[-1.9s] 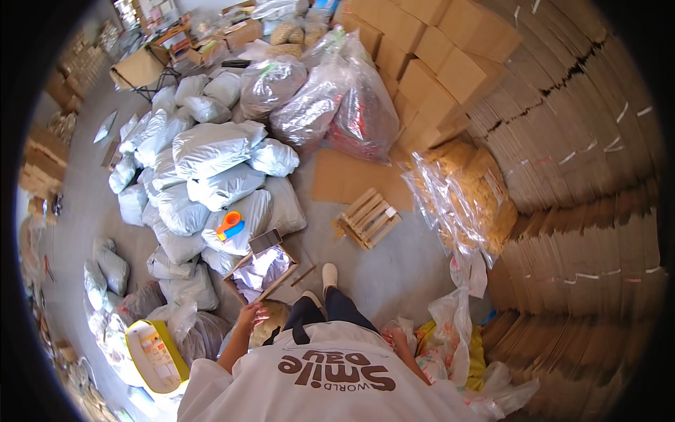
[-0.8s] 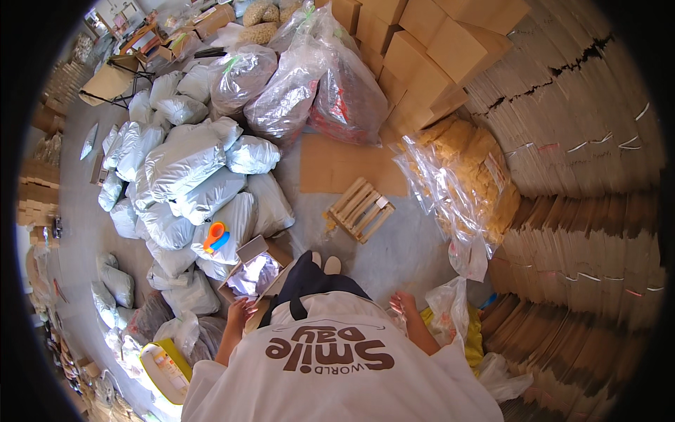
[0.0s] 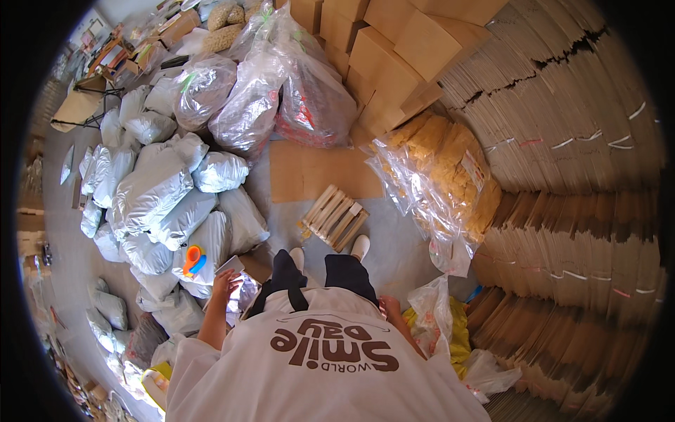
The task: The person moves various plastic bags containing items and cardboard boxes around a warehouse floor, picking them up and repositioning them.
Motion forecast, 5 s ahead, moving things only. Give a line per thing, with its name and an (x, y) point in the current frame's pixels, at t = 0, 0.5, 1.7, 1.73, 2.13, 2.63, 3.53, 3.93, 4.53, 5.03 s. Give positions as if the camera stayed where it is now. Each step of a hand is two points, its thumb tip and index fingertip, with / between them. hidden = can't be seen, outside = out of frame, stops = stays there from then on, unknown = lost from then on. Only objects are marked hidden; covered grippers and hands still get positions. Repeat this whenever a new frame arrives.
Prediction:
clear bag of goods with green tie: (315, 100) (315, 100) (315, 100) (315, 100) (315, 100) (315, 100) (308, 88) (313, 122) (307, 128) (363, 187)
left hand: (229, 272)/(234, 269) (304, 309)/(302, 303) (293, 327)/(293, 322) (292, 324)/(292, 319) (288, 315)/(290, 313) (279, 197)/(280, 194) (289, 32)/(270, 31) (285, 64)/(284, 62) (290, 74)/(289, 77) (386, 113)/(390, 118)
right hand: (382, 297)/(379, 297) (436, 239)/(435, 238) (411, 248)/(408, 247) (412, 248)/(409, 247) (402, 223)/(398, 222) (397, 154)/(396, 155) (309, 82)/(310, 91) (332, 145)/(334, 150) (324, 171)/(322, 173) (391, 238)/(384, 238)

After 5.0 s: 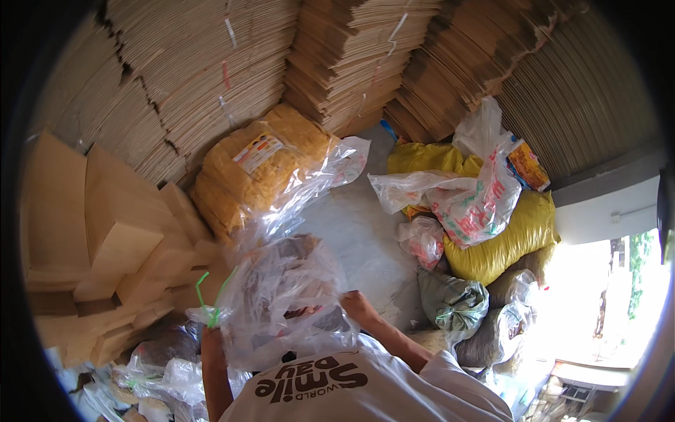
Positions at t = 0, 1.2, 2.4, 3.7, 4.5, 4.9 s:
clear bag of goods with green tie: (285, 298) (399, 173) (396, 116) hidden hidden hidden
left hand: (220, 328)/(223, 320) (352, 173)/(352, 175) (380, 112)/(381, 112) (358, 312)/(351, 314) (341, 349)/(339, 346) (299, 370)/(297, 366)
right hand: (344, 301)/(344, 304) (454, 196)/(449, 199) (439, 120)/(436, 121) (330, 161)/(331, 163) (219, 247)/(223, 245) (180, 328)/(184, 327)

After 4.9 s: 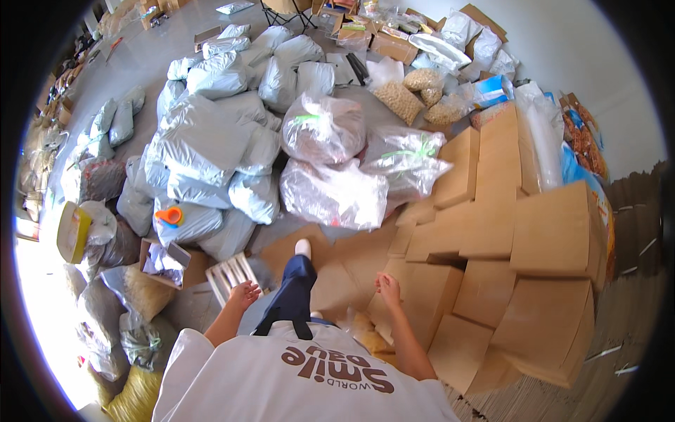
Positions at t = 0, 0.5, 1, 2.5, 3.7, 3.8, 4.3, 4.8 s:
untied clear bag of goods with red print: (332, 195) (332, 195) (328, 207) (328, 234) (285, 387) (278, 402) outside outside
left hand: (246, 285)/(249, 284) (300, 231)/(303, 234) (322, 207)/(318, 232) (292, 252)/(292, 253) (270, 372)/(269, 369) (264, 395)/(264, 391) outside outside
right hand: (380, 278)/(377, 278) (375, 182)/(381, 180) (357, 208)/(361, 209) (392, 235)/(389, 242) outside outside outside unknown

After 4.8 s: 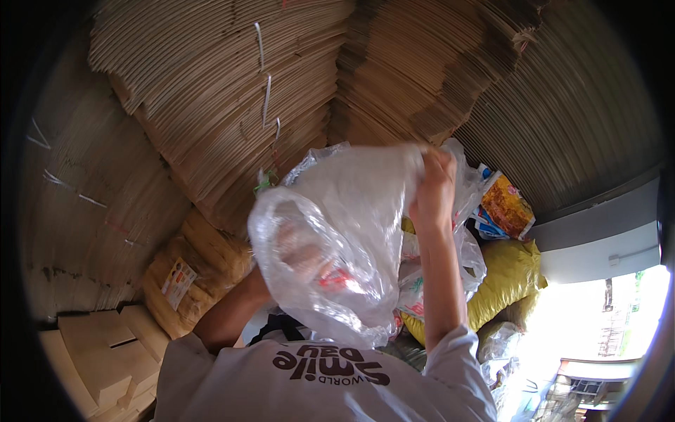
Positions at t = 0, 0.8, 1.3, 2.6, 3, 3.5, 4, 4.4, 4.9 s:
untied clear bag of goods with red print: (337, 243) (317, 176) (324, 173) (326, 182) (326, 182) (326, 182) (325, 182) (318, 181) (331, 183)
left hand: (310, 252)/(316, 246) (296, 159)/(295, 161) (274, 174)/(282, 170) (293, 418)/(290, 413) outside outside (224, 392)/(220, 386) (287, 234)/(264, 215) (302, 221)/(307, 196)
right hand: (424, 156)/(413, 157) (364, 96)/(362, 102) (346, 151)/(360, 126) (327, 291)/(320, 279) (297, 331)/(291, 324) (277, 298)/(270, 287) (324, 204)/(317, 190) (346, 120)/(338, 107) (381, 101)/(394, 76)

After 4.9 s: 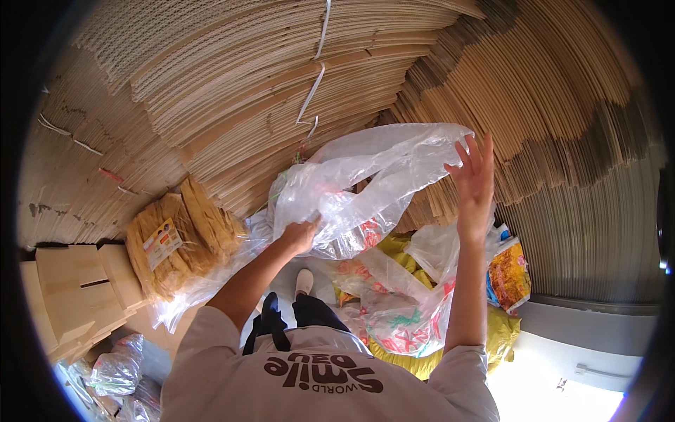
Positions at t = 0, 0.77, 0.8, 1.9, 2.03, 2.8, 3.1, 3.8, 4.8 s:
untied clear bag of goods with red print: (353, 195) (355, 218) (355, 219) (360, 257) (360, 253) (336, 202) (333, 192) (365, 190) (341, 205)
left hand: (308, 239)/(324, 213) (319, 171)/(316, 166) (317, 166)/(316, 166) (259, 188)/(278, 205) (256, 184)/(281, 204) (261, 133)/(298, 127) (326, 202)/(331, 172) (240, 358)/(232, 358) (243, 375)/(241, 370)
right hand: (456, 171)/(483, 144) (440, 246)/(437, 236) (449, 248)/(446, 238) (515, 254)/(511, 260) (518, 250)/(514, 258) (359, 258)/(353, 247) (280, 210)/(277, 197) (374, 147)/(393, 138) (345, 277)/(341, 262)

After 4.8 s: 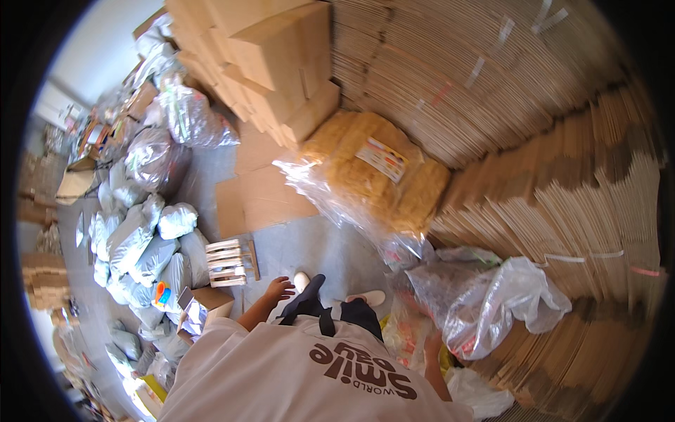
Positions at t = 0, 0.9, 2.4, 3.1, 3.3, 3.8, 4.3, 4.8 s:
left hand: (292, 284)/(292, 279) (212, 295)/(215, 294) (150, 185)/(154, 187) (138, 162)/(128, 167) (141, 159)/(134, 165) (139, 164)/(144, 179) (155, 169)/(157, 171) (159, 163)/(163, 161)
right hand: (432, 337)/(444, 328) (323, 200)/(324, 200) (216, 126)/(220, 128) (184, 124)/(189, 126) (175, 124)/(179, 125) (172, 125)/(176, 126) (148, 139)/(140, 142) (159, 131)/(160, 134)

